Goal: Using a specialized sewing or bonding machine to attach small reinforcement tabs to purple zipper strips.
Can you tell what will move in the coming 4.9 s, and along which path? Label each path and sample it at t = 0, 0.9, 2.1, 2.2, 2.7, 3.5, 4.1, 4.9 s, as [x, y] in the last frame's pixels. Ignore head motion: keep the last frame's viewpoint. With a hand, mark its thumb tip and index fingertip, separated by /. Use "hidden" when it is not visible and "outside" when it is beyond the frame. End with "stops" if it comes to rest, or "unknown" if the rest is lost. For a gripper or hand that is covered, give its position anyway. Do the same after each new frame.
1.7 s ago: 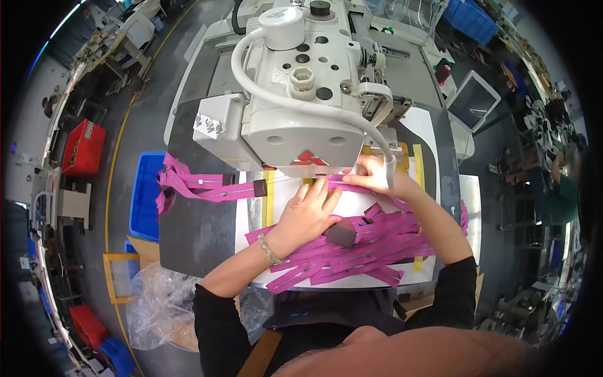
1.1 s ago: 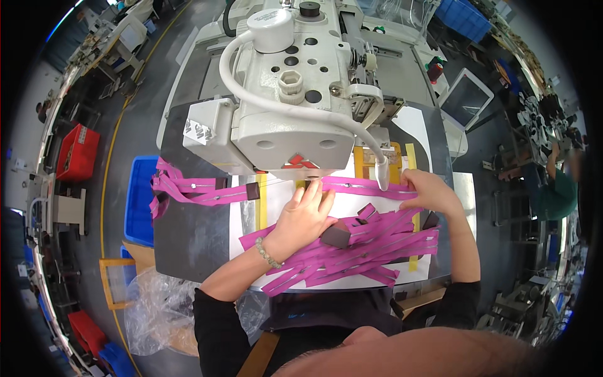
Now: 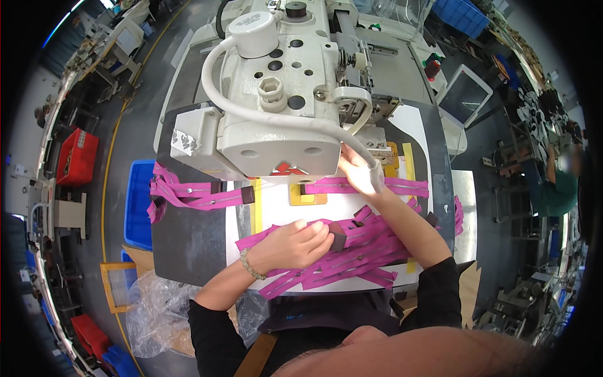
purple zipper strip with dark tab: [351, 186] [384, 185] [405, 184] [406, 184] [398, 183] [390, 185] stops
left hand: [320, 242]/[327, 232] [330, 251]/[328, 219] stops
right hand: [328, 155]/[329, 138] [347, 195]/[332, 191] [349, 206]/[337, 192] stops

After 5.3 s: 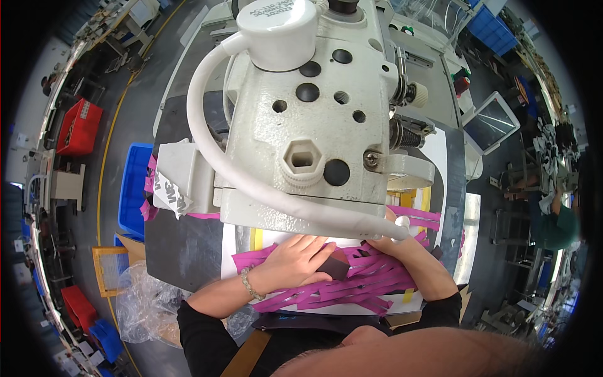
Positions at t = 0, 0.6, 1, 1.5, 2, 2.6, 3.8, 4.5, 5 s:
purple zipper strip with dark tab: [407, 215] [409, 215] [420, 218] [423, 218] [425, 220] [397, 215] [399, 219] [389, 212] [385, 214]
left hand: [331, 279]/[331, 244] [333, 276]/[332, 244] [334, 277]/[333, 243] [337, 275]/[331, 240] [340, 267]/[333, 239] [327, 254]/[323, 235] [305, 231]/[312, 213] [296, 222]/[309, 206] [293, 226]/[302, 214]

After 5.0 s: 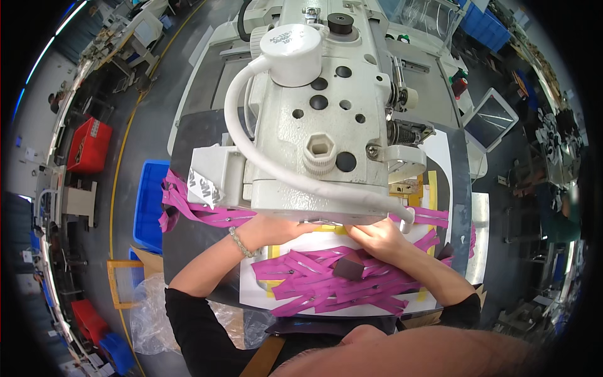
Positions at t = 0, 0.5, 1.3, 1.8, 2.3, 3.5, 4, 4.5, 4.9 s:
purple zipper strip with dark tab: [394, 216] [389, 214] [411, 215] [385, 212] [381, 212] [382, 212] [383, 212] [380, 211] [375, 211]
left hand: [307, 233]/[315, 222] [306, 243]/[319, 227] [305, 232]/[319, 223] [310, 232]/[321, 217] [314, 234]/[324, 218] [322, 234]/[322, 209] [324, 229]/[324, 210] [316, 230]/[323, 214] [317, 230]/[324, 213]
right hand: [357, 234]/[350, 227] [357, 238]/[348, 230] [352, 238]/[343, 227] [351, 234]/[342, 222] [343, 231]/[337, 216] [339, 228]/[338, 212] [337, 229]/[338, 216] [337, 225]/[337, 211] [335, 232]/[336, 210]

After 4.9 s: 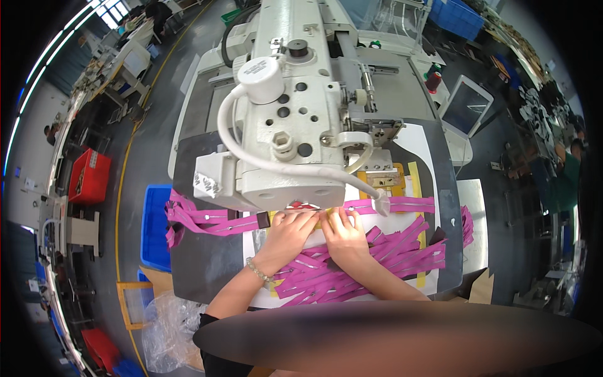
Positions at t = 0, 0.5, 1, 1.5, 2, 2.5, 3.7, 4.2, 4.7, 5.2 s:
purple zipper strip with dark tab: [364, 206] [358, 209] [359, 208] [358, 208] [361, 206] [359, 206] [360, 206] [361, 200] [369, 196] [372, 194]
left hand: [312, 230]/[317, 214] [310, 231]/[316, 217] [307, 232]/[310, 214] [309, 231]/[317, 210] [308, 229]/[319, 210] [309, 228]/[318, 208] [306, 230]/[316, 211] [298, 226]/[296, 212] [295, 213]/[299, 195] [301, 220]/[302, 200]
right hand: [330, 231]/[327, 210] [328, 234]/[326, 212] [328, 232]/[325, 210] [329, 233]/[326, 211] [322, 263]/[317, 233] [319, 267]/[314, 234] [329, 247]/[332, 222] [327, 239]/[329, 218] [328, 237]/[329, 215] [331, 236]/[331, 214]

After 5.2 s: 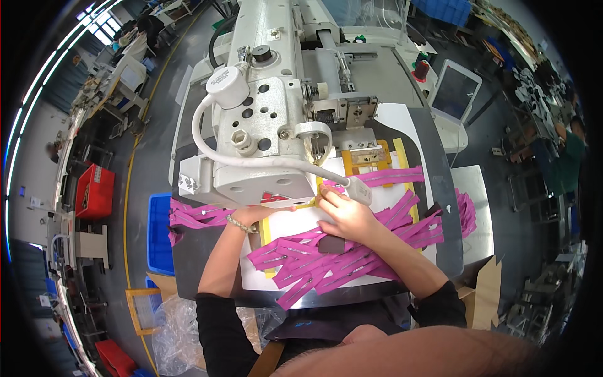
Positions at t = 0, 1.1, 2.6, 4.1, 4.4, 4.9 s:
purple zipper strip with dark tab: [362, 179] [358, 192] [355, 190] [327, 267] [325, 266] [336, 260]
purple zipper strip with dark tab: [203, 221] [211, 214] [210, 220] [210, 231] stops
left hand: [294, 211]/[295, 191] [306, 222]/[287, 195] [305, 220]/[290, 193] [315, 241]/[320, 236] [316, 243]/[319, 233] [305, 226]/[313, 216]
right hand: [324, 224]/[322, 202] [331, 225]/[325, 208] [330, 195]/[337, 168] [330, 273]/[341, 271] [329, 259]/[332, 260] [330, 250]/[338, 253]

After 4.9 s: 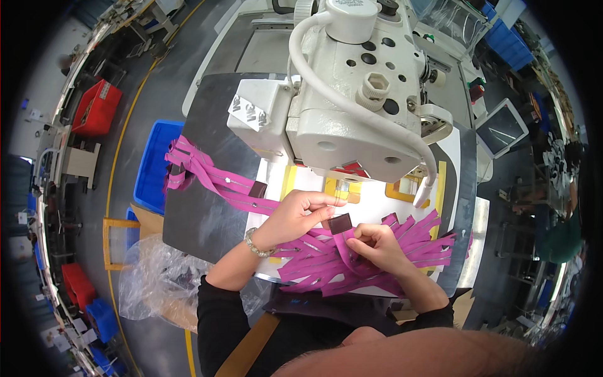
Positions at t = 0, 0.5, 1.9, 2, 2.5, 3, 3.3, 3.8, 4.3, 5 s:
purple zipper strip with dark tab: [351, 256] [350, 256] [353, 259] [353, 259] [351, 258] [373, 252] [315, 272] [276, 231] [215, 135] [219, 130]
left hand: [331, 211]/[342, 203] [329, 211]/[342, 201] [338, 226]/[351, 199] [338, 226]/[351, 198] [336, 224]/[353, 197] [328, 220]/[335, 200] [325, 223]/[336, 212] [277, 180]/[282, 167] [182, 143]/[173, 134] [234, 172]/[218, 176]
right hand: [347, 244]/[354, 249] [347, 247]/[354, 251] [350, 244]/[356, 247] [350, 244]/[355, 247] [348, 244]/[351, 246] [367, 267]/[357, 234] [346, 309]/[322, 271] [344, 221]/[343, 191] [340, 285]/[325, 269] [329, 274]/[316, 262]

